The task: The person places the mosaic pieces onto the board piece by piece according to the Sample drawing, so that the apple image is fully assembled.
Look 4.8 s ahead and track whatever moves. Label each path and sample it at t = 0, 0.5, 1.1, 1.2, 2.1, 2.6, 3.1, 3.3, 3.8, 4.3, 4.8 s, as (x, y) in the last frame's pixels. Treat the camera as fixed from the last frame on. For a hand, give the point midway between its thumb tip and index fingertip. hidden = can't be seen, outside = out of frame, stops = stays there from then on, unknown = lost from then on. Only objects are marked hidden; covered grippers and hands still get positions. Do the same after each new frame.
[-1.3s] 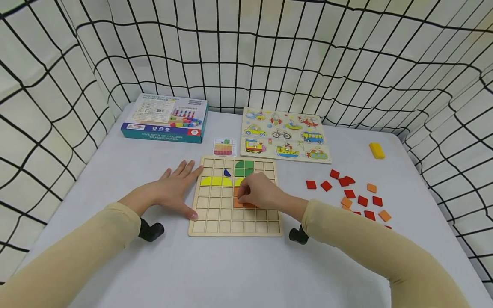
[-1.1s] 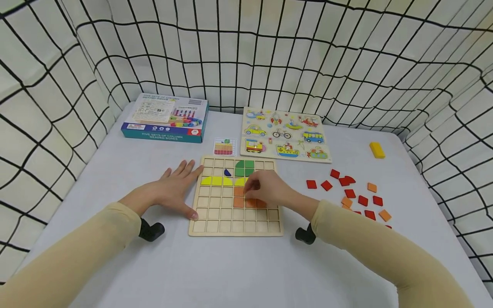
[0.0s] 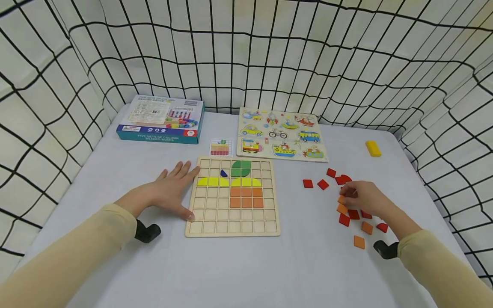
orange square tile: (342, 199) (340, 198) (258, 188) (245, 188) (223, 192) stops
orange square tile: (342, 209) (342, 209) (342, 209) (342, 209) (342, 209) (342, 209) (342, 209) (342, 209) (340, 207) (306, 191) (235, 195)
right hand: (329, 199) (327, 198) (251, 186) (238, 187) (216, 190) (217, 190) (288, 180) (319, 193) (327, 208) (297, 192) (226, 193)

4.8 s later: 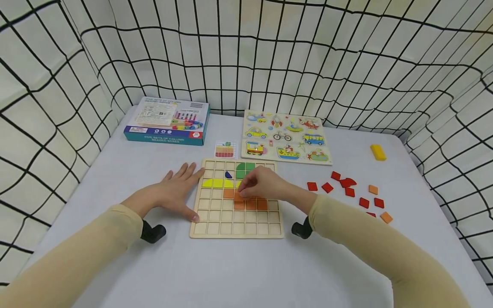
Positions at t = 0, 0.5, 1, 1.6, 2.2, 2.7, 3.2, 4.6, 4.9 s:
orange square tile: (239, 197) (228, 204) stops
orange square tile: (373, 189) (373, 189) (373, 189) (373, 189) (373, 189) (372, 188) (301, 172) (216, 193) (216, 193)
right hand: (231, 194) (219, 201) (220, 200) (312, 172) (360, 188) (358, 188) (292, 172) (209, 191) (209, 193)

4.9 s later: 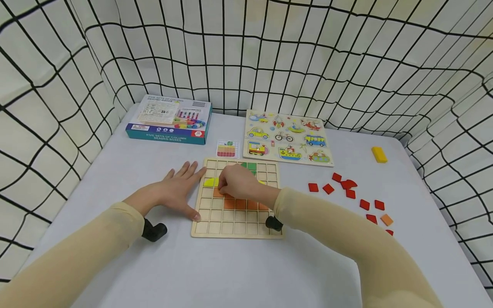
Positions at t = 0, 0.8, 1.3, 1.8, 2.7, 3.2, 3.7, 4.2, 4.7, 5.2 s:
orange square tile: (387, 220) (387, 220) (387, 220) (387, 219) (326, 188) (238, 196) (218, 202) stops
right hand: (211, 192) (272, 179) (348, 199) (373, 217) (314, 187) (229, 194) (209, 199) (210, 201) (231, 196) (313, 195)

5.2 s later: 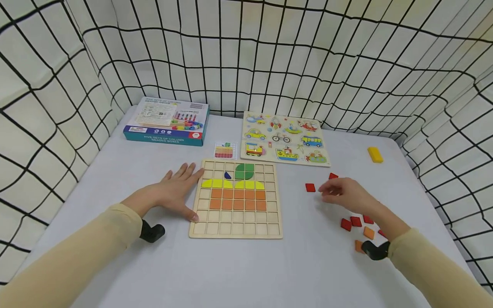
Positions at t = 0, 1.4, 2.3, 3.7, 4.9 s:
orange square tile: (369, 233) (355, 221) (231, 193) (204, 193) (205, 193)
right hand: (309, 195) (345, 222) (225, 190) (198, 191) (332, 224)

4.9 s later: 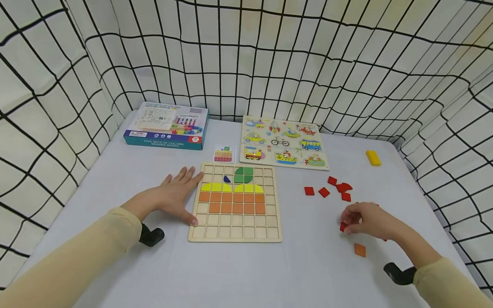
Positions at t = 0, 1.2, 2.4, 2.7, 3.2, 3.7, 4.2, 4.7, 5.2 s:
orange square tile: (360, 250) (292, 219) (202, 207) stops
red square tile: (309, 191) (309, 191) (309, 191) (309, 191) (309, 191) (309, 191) (309, 191) (304, 191) (236, 204)
right hand: (331, 227) (282, 218) (194, 204) (194, 205) (204, 198) (274, 185) (298, 192) (294, 191) (229, 203)

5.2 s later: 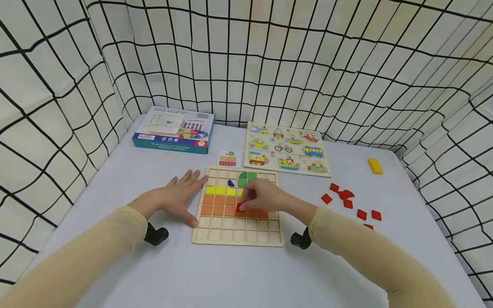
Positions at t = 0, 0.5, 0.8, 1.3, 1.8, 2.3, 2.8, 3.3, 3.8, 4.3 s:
red square tile: (240, 207) (205, 220) stops
red square tile: (327, 198) (327, 198) (327, 198) (327, 198) (327, 198) (326, 198) (325, 197) (323, 199) (275, 198) (220, 219)
right hand: (233, 206) (198, 216) (198, 218) (199, 218) (239, 202) (300, 196) (313, 199) (312, 201) (266, 200) (212, 217)

